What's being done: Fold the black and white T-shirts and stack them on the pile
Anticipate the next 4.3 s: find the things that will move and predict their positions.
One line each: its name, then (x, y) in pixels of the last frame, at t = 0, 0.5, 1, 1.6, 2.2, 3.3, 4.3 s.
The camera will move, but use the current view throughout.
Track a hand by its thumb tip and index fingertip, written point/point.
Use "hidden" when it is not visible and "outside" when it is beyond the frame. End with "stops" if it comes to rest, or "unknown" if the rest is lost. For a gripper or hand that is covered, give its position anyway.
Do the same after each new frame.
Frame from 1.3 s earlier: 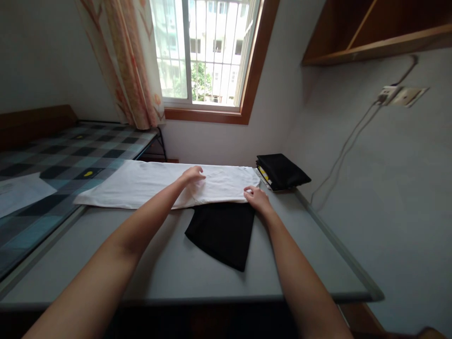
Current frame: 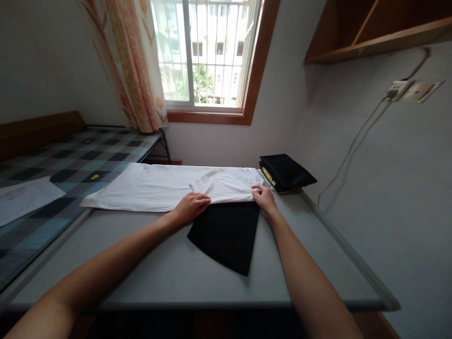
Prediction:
white T-shirt: (180, 186) (181, 186) (181, 187) (181, 186) (180, 185) (175, 197) (176, 198)
black T-shirt with pink print: (226, 233) (226, 233) (226, 233) (226, 233) (226, 233) (231, 260) (230, 262)
left hand: (209, 205)/(212, 206) (207, 206)/(211, 204) (208, 208)/(212, 207) (197, 207)/(201, 204) (142, 204)/(150, 204) (125, 227)/(135, 230) (105, 228)/(107, 235)
right hand: (253, 191)/(251, 189) (253, 192)/(251, 189) (225, 202)/(226, 204) (241, 203)/(242, 200) (232, 201)/(230, 198) (240, 221)/(236, 221) (266, 223)/(254, 221)

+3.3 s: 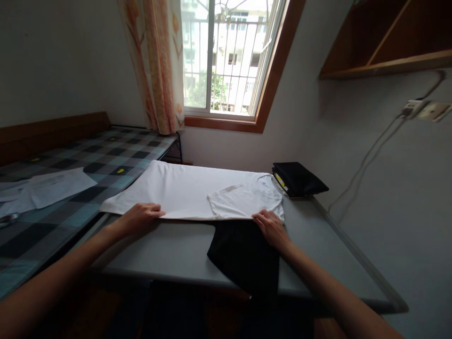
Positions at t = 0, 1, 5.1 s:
white T-shirt: (198, 192) (199, 194) (206, 184)
black T-shirt with pink print: (246, 253) (217, 225) (217, 225)
left hand: (155, 215)/(162, 218) (139, 213)/(139, 220) unknown
right hand: (255, 219)/(251, 220) (279, 223)/(268, 220) (266, 192)/(270, 190)

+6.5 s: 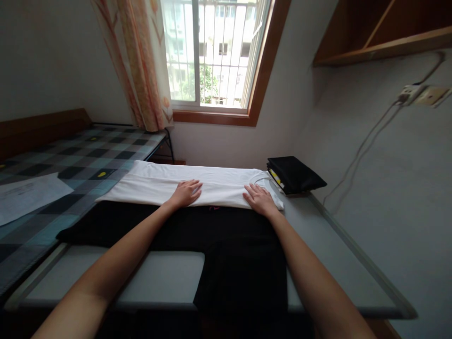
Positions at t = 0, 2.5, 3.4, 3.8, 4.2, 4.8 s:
white T-shirt: (195, 186) (195, 185) (197, 188) (195, 195) (195, 203) (198, 201)
black T-shirt with pink print: (208, 233) (208, 233) (207, 232) (207, 250) (203, 269) (198, 269)
left hand: (200, 191)/(202, 185) (123, 193)/(122, 188) (144, 203)/(150, 207) (137, 217)/(145, 222) (141, 231)/(141, 233) (187, 212)/(189, 198)
right hand: (244, 194)/(245, 186) (246, 195)/(250, 185) (275, 210)/(273, 213) (285, 222)/(285, 228) (281, 235)/(280, 234) (234, 217)/(231, 203)

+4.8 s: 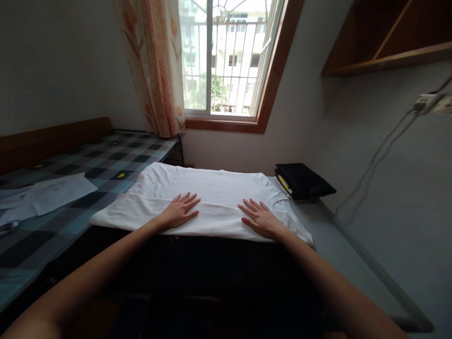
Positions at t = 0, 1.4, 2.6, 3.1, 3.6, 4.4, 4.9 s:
left hand: (198, 212)/(200, 200) (209, 192)/(210, 187) (210, 192)/(210, 187) (210, 192)/(210, 187) (210, 192)/(210, 187) (210, 192)/(210, 188) (210, 191)/(215, 183)
right hand: (243, 219)/(239, 206) (260, 192)/(259, 189) unknown

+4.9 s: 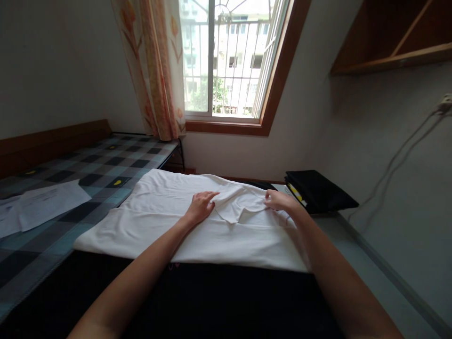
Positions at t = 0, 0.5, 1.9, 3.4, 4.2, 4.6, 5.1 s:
left hand: (213, 203)/(219, 193) (211, 197)/(214, 196) (234, 183)/(230, 178) (227, 186)/(227, 178) (231, 195)/(222, 182) (237, 192)/(239, 185) (223, 184)/(221, 177)
right hand: (265, 203)/(265, 200) (267, 186)/(277, 177) (268, 190)/(268, 184) (268, 191)/(270, 181) (263, 219)/(257, 216) (245, 198)/(244, 190) (239, 205)/(245, 193)

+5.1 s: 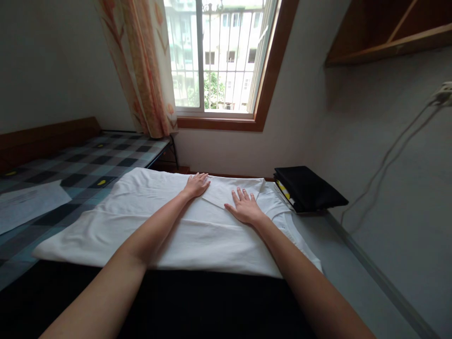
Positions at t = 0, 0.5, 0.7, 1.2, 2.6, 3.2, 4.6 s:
left hand: (209, 182)/(209, 175) (182, 177)/(181, 171) (180, 177)/(178, 171) (149, 173)/(151, 173) (116, 170)/(117, 171) (113, 174)/(115, 174) (119, 236)/(136, 218)

